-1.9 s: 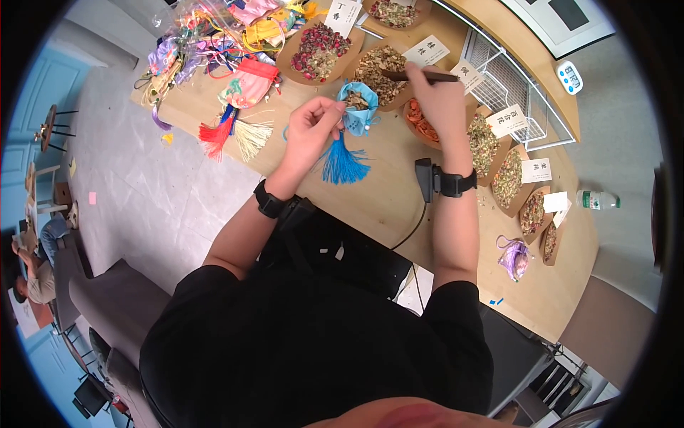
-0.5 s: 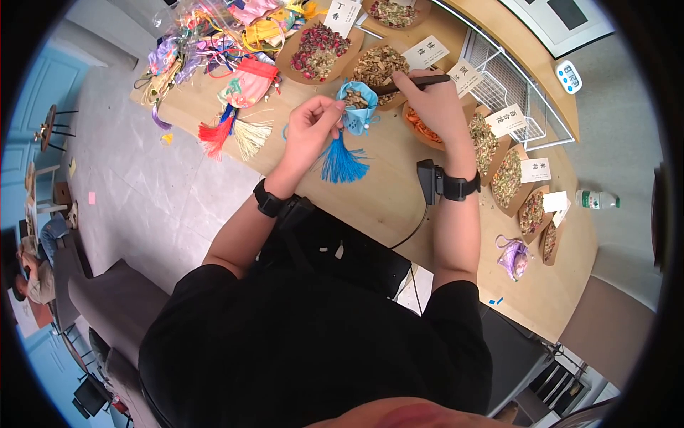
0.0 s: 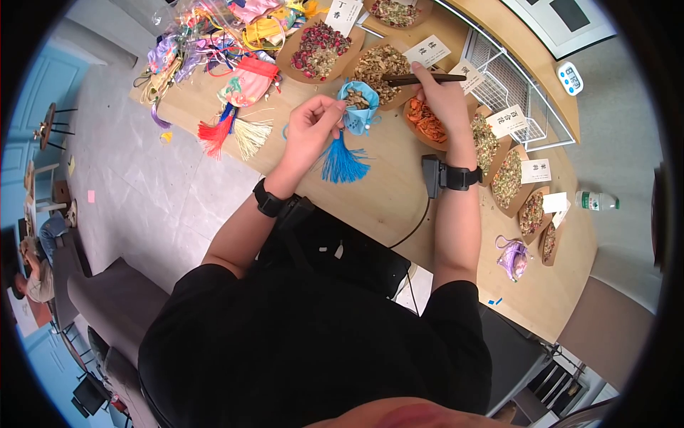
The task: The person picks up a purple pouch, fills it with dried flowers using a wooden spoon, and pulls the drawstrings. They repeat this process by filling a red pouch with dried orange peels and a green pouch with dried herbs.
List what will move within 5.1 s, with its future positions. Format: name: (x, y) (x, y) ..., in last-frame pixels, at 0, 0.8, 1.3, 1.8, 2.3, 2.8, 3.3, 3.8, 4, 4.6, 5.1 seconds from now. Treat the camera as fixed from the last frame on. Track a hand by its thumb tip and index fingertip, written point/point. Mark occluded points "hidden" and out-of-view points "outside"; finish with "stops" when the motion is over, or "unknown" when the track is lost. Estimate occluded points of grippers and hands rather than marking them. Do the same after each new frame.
dark wooden spoon: (423, 78) (430, 77) (421, 78) (414, 77) (441, 71) (412, 77) (433, 76) (403, 86) (443, 78) (417, 109) (436, 85)
left hand: (342, 105)/(343, 113) (342, 105)/(343, 112) (339, 104)/(342, 112) (341, 105)/(343, 113) (341, 105)/(343, 112) (342, 105)/(343, 112) (342, 106)/(344, 112) (342, 107)/(342, 112) (343, 109)/(339, 111) (341, 109)/(342, 112) (346, 88)/(342, 99)
right hand: (417, 65)/(417, 87) (422, 62)/(419, 84) (410, 71)/(416, 84) (406, 68)/(405, 87) (433, 59)/(431, 78) (401, 69)/(405, 80) (428, 60)/(424, 84) (394, 79)/(404, 91) (426, 69)/(429, 85) (398, 98)/(411, 112) (428, 74)/(432, 87)

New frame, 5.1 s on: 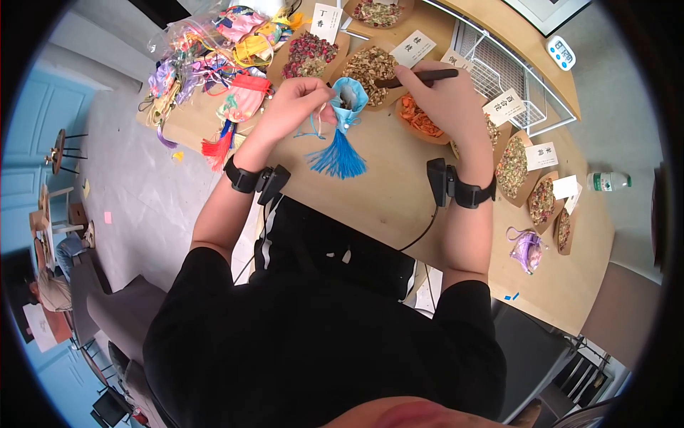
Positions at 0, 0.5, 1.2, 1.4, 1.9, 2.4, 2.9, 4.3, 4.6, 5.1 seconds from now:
blue drawstring pouch with tassel: (346, 107) (346, 98) (353, 105) (353, 104) (360, 109) stops
dark wooden spoon: (417, 77) (402, 77) (424, 72) (429, 62) (407, 73) (437, 62) (409, 82) (420, 71) (404, 71) (412, 72)
left hand: (331, 93)/(329, 104) (329, 86)/(331, 97) (338, 95)/(338, 105) (336, 93)/(336, 104) (341, 101)/(343, 109) (340, 97)/(346, 107) (336, 98)/(341, 107) stops
right hand: (405, 67)/(415, 80) (391, 66)/(400, 83) (411, 54)/(416, 77) (413, 51)/(418, 71) (395, 65)/(402, 79) (424, 51)/(421, 71) (395, 75)/(406, 86) (406, 57)/(412, 81) (389, 63)/(404, 82) (400, 66)/(410, 80)

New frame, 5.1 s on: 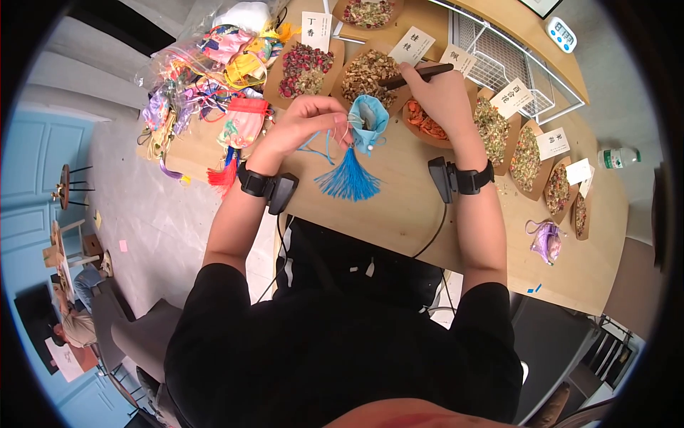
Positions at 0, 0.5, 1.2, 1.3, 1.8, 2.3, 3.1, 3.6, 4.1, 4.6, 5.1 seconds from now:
dark wooden spoon: (415, 75) (405, 79) (435, 74) (443, 71) (395, 77) (388, 77) (410, 77) (425, 68) (426, 73) (410, 85) (437, 81)
right hand: (402, 70)/(413, 83) (394, 72)/(403, 88) (419, 61)/(425, 85) (424, 60)/(431, 81) (380, 74)/(393, 80) (373, 74)/(385, 74) (399, 72)/(414, 88) (413, 60)/(415, 79) (413, 64)/(425, 82) (398, 81)/(406, 86) (421, 69)/(425, 87)

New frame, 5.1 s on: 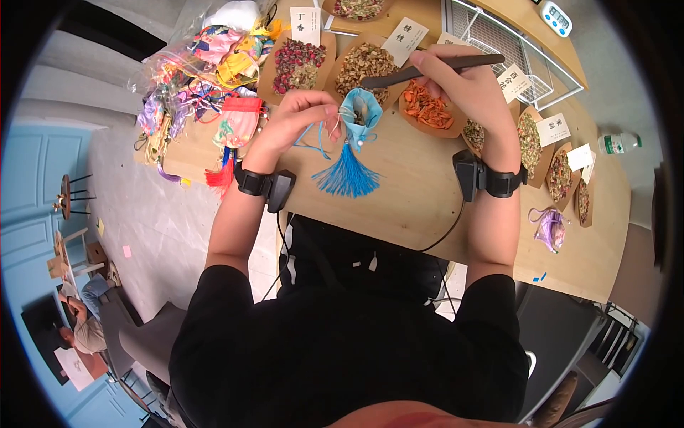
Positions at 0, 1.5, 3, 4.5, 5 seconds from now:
dark wooden spoon: (431, 68) (420, 64) (396, 80) (422, 55) (399, 74)
right hand: (413, 57)/(419, 76) (403, 58)/(422, 75) (379, 81)/(395, 90) (404, 46)/(409, 67) (385, 69)/(401, 80)

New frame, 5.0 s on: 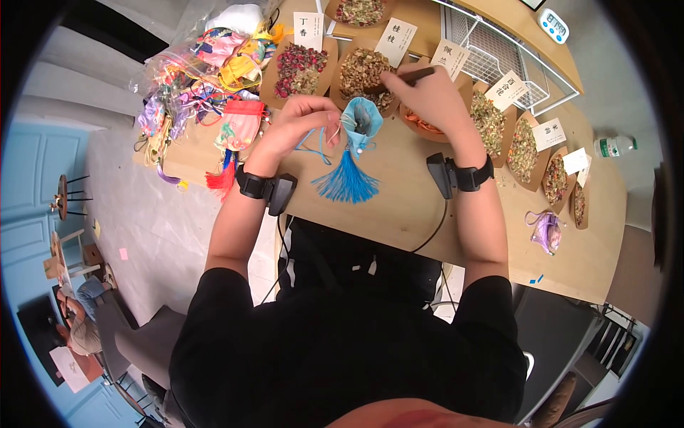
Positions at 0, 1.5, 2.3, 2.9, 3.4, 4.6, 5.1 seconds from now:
dark wooden spoon: (400, 80) (409, 75) (420, 67) (392, 84) (397, 77) (418, 68) (401, 74)
right hand: (387, 75)/(401, 86) (397, 72)/(412, 85) (405, 58)/(405, 79) (377, 81)/(393, 90) (385, 72)/(392, 84) (401, 61)/(415, 84) (388, 68)/(394, 81)

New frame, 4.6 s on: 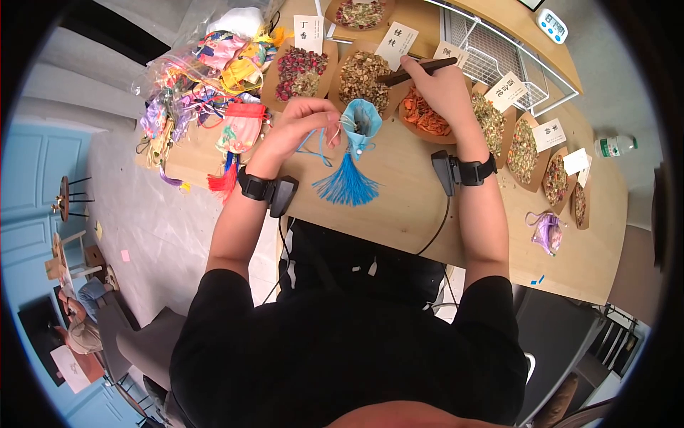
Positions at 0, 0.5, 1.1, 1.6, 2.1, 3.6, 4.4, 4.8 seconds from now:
dark wooden spoon: (417, 70) (400, 76) (393, 74) (419, 68) (401, 73) (399, 73) (388, 77) (412, 72)
right hand: (400, 64)/(415, 86) (388, 70)/(394, 83) (379, 71)/(389, 81) (406, 63)/(418, 78) (389, 68)/(394, 79) (387, 67)/(396, 84) (377, 77)/(389, 76) (399, 67)/(409, 79)

